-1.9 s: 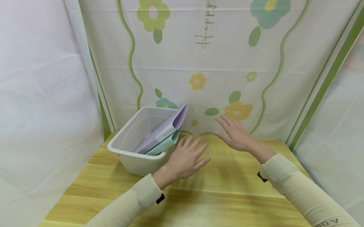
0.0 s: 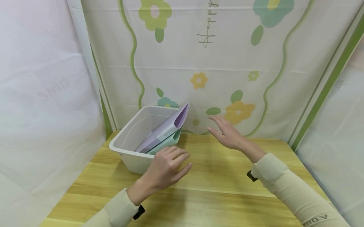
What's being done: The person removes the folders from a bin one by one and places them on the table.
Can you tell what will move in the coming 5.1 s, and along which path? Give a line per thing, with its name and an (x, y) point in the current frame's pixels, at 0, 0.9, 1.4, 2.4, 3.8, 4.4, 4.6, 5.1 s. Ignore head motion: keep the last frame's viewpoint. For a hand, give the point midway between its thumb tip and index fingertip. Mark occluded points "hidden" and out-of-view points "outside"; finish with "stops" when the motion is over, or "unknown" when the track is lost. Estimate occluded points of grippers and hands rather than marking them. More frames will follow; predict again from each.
left hand: (190, 162) (158, 150) (151, 154) (148, 157) (142, 160) stops

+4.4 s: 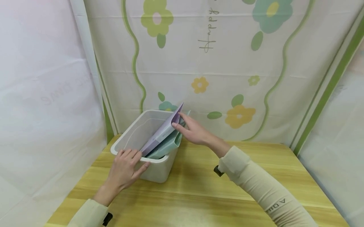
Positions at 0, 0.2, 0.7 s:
right hand: (175, 118) (175, 118) (167, 117)

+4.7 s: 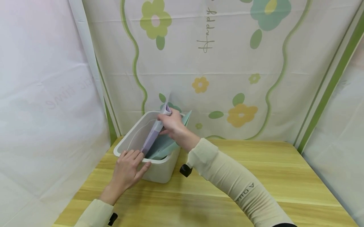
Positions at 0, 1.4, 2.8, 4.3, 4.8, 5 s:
purple folder: (155, 127) (161, 123) (164, 120) (166, 116) stops
right hand: (158, 116) (171, 108) (179, 106) (185, 105) stops

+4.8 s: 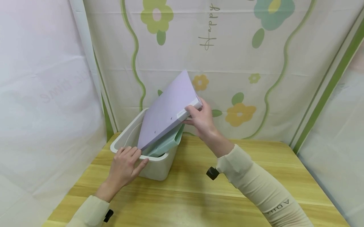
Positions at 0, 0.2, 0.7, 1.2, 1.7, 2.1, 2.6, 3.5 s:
purple folder: (167, 112) (168, 110) (169, 110) (172, 108) (175, 106) (178, 104) (180, 102) (185, 100)
right hand: (187, 103) (188, 102) (191, 101) (193, 101) (198, 99) (201, 99) (204, 98) (211, 96)

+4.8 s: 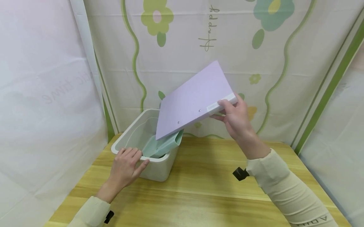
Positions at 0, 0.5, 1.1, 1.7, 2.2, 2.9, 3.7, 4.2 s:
purple folder: (193, 100) (196, 99) (200, 97) (203, 98) (206, 97) (209, 98) (213, 100) (215, 101)
right hand: (221, 96) (225, 96) (230, 94) (234, 93) (239, 90) (244, 88) (252, 89) (258, 90)

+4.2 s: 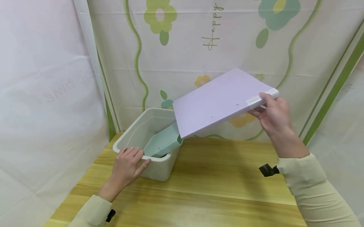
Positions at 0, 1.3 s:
purple folder: (220, 101) (225, 109)
right hand: (263, 89) (270, 92)

